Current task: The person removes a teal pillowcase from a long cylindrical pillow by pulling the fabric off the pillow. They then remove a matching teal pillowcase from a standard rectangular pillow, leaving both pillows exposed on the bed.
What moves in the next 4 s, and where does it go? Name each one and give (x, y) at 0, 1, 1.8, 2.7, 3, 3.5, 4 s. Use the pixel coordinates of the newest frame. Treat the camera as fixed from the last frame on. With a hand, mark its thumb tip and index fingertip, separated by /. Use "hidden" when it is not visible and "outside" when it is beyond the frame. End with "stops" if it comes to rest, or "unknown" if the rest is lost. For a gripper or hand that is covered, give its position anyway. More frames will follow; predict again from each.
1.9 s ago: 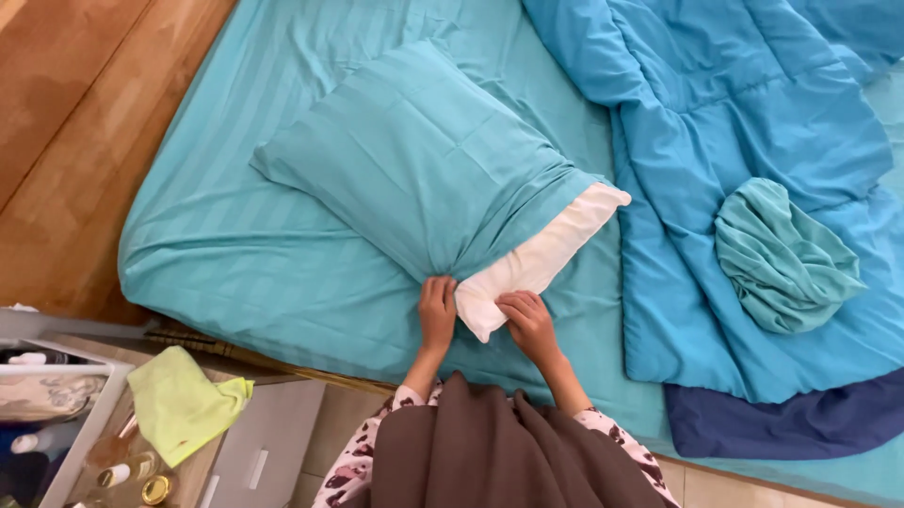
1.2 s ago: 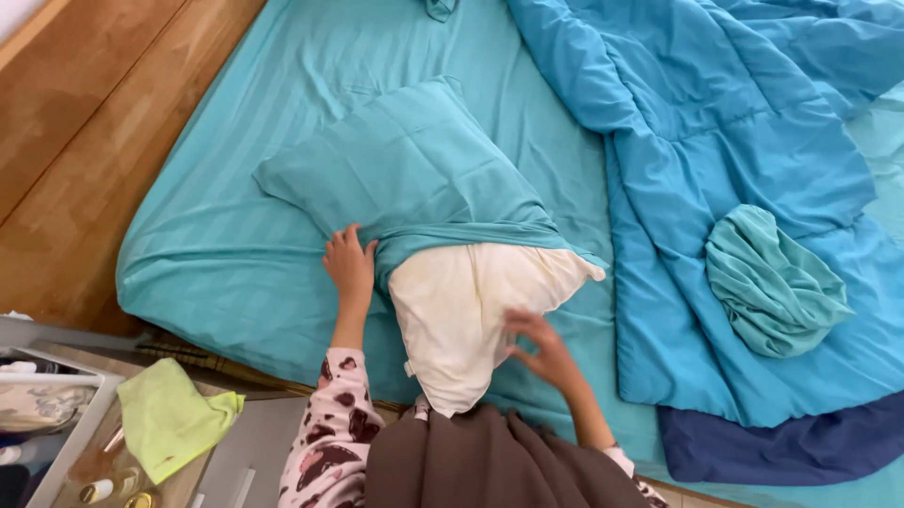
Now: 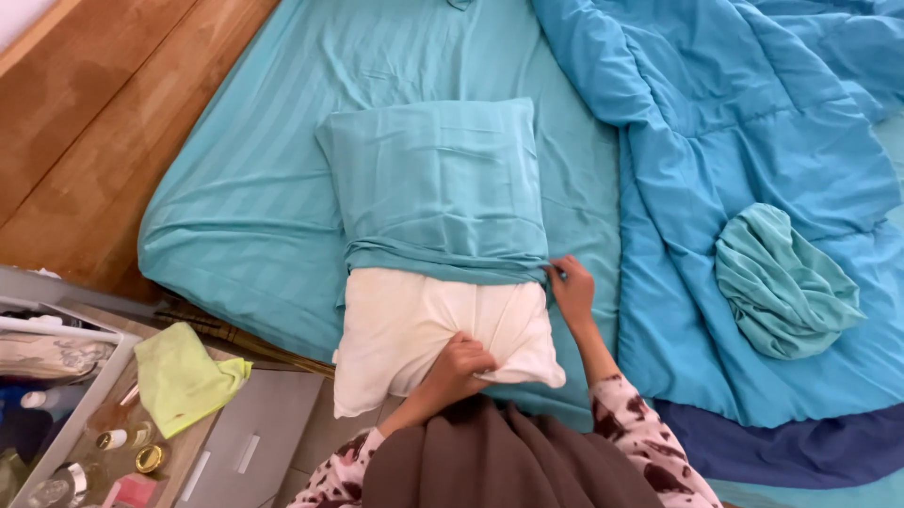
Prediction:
cream rectangular pillow: (441, 275) (448, 290) (472, 332) (473, 326) (480, 301) (482, 291) (487, 230)
plain teal pillowcase: (438, 186) (469, 183) (595, 324) (632, 338) (620, 335) (608, 324) (629, 303)
left hand: (496, 378)/(490, 370) (343, 348)/(334, 337) (464, 246)/(455, 247) (428, 266)/(421, 260) (436, 282)/(417, 256) (443, 331)/(475, 306) (471, 217)/(481, 204)
right hand: (546, 266)/(549, 263) (544, 209)/(550, 205) (581, 356)/(585, 354) (633, 258)/(628, 248) (660, 332)/(665, 315) (645, 326)/(670, 312) (535, 323)/(521, 272)

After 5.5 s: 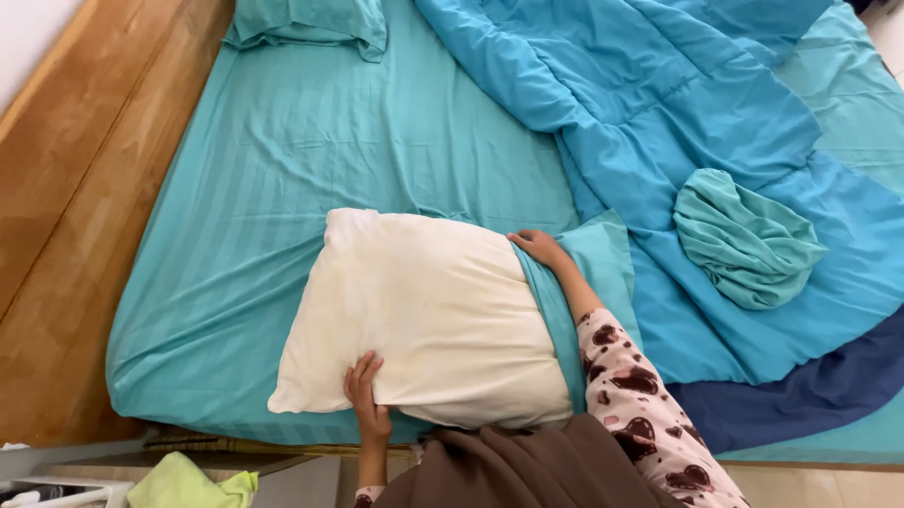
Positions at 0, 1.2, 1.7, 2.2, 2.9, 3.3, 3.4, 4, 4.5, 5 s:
cream rectangular pillow: (438, 317) (409, 365) (412, 295) (429, 289) (418, 295) (408, 290) (412, 286) (478, 343) outside outside
plain teal pillowcase: (586, 289) (646, 325) (647, 321) (646, 334) (776, 208) (654, 243) stops
left hand: (382, 394)/(377, 359) (423, 386)/(400, 400) (403, 299)/(381, 277) (446, 333)/(427, 307) (440, 339)/(419, 313) (436, 333)/(420, 315) (434, 326)/(417, 316) (455, 379)/(431, 377) outside outside
right hand: (508, 237)/(513, 240) (658, 265)/(666, 271) (693, 300)/(725, 282) (604, 363)/(613, 344) (712, 189)/(780, 142) (547, 275)/(559, 256) (543, 274)/(559, 255) (587, 367)/(611, 346) outside outside

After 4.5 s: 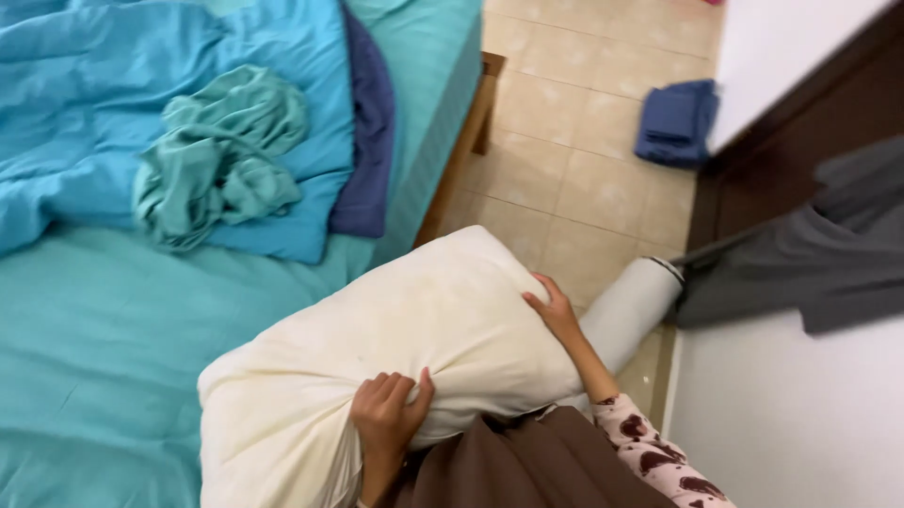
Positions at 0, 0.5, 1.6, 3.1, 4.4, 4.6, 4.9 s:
cream rectangular pillow: (388, 360) (635, 284) (543, 383) hidden hidden hidden hidden
plain teal pillowcase: (209, 183) (209, 183) (209, 183) (163, 353) (218, 356) stops
crumpled teal bolster cover: (254, 110) (254, 110) (254, 110) (173, 269) (208, 294) stops
left hand: (420, 368)/(406, 396) (587, 325)/(583, 314) (284, 397)/(275, 387) (203, 396)/(119, 457) outside outside outside
right hand: (523, 295)/(530, 274) (738, 356)/(765, 360) (356, 320)/(355, 308) (177, 349)/(156, 342) outside outside outside

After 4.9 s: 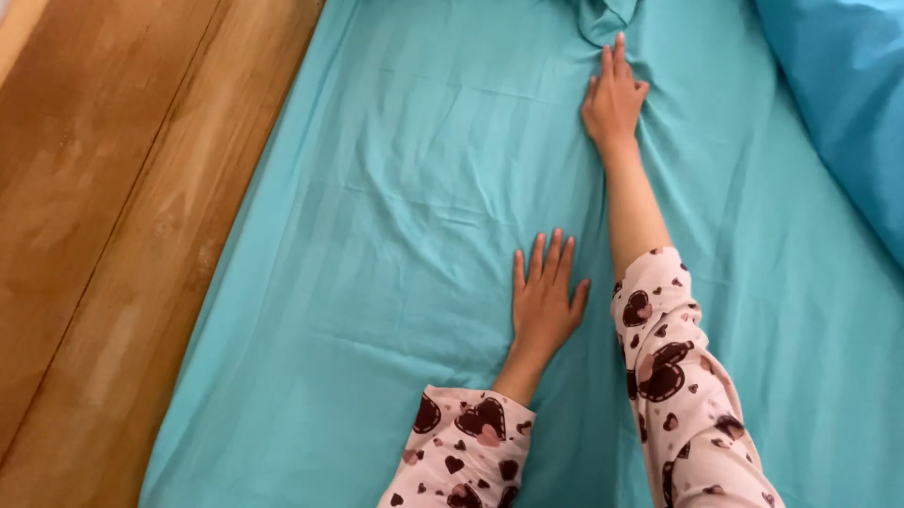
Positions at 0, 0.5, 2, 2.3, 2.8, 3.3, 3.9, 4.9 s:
striped teal pillowcase: (600, 14) outside hidden hidden hidden hidden hidden hidden
left hand: (584, 280)/(568, 237) (583, 284)/(579, 258) outside outside outside outside outside outside
right hand: (593, 80)/(609, 46) (612, 81)/(614, 84) outside outside outside outside outside outside

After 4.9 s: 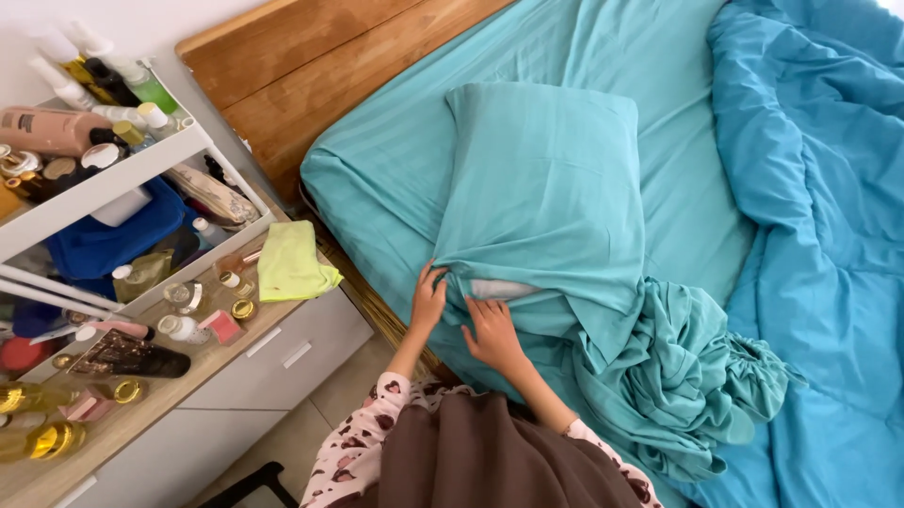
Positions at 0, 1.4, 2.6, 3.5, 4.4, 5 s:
white rectangular pillow: (506, 288) (501, 275) (486, 263) (473, 282) (512, 292) (507, 290)
left hand: (440, 279)/(446, 270) (450, 270)/(443, 244) (513, 261)/(511, 255) (509, 294)/(520, 281) (555, 335)/(567, 316) (518, 351)/(530, 339)
right hand: (464, 327)/(468, 296) (548, 300)/(555, 283) (605, 328)/(597, 322) (528, 324)/(530, 299) (607, 306)/(612, 299) (596, 273)/(598, 255)

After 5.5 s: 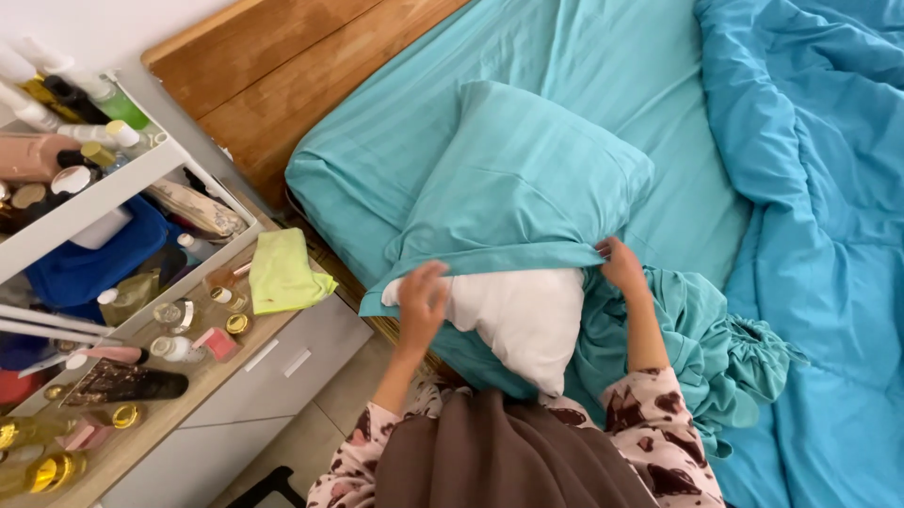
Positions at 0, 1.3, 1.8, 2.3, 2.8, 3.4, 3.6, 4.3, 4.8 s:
striped teal pillowcase: (523, 186) (530, 182) (537, 188) (532, 165) (527, 170) (534, 176) (536, 183) (529, 172) (504, 192)
white rectangular pillow: (508, 296) (510, 276) (507, 280) (498, 270) (498, 272) (484, 278) (471, 274) (487, 279) (521, 309)
left hand: (446, 284)/(444, 268) (445, 172)/(435, 186) (555, 325)/(548, 286) (509, 340)/(484, 344) (549, 358)/(540, 339) (573, 353)/(559, 329) (544, 364)/(520, 351) (433, 276)/(418, 252) (486, 329)/(467, 335)
right hand: (598, 262)/(599, 246) (457, 366)/(465, 360) (564, 273)/(587, 242) (543, 198)/(561, 197) (575, 248)/(597, 232) (551, 266)/(566, 260) (540, 256)/(557, 257) (599, 217)/(610, 214) (538, 256)/(538, 233)

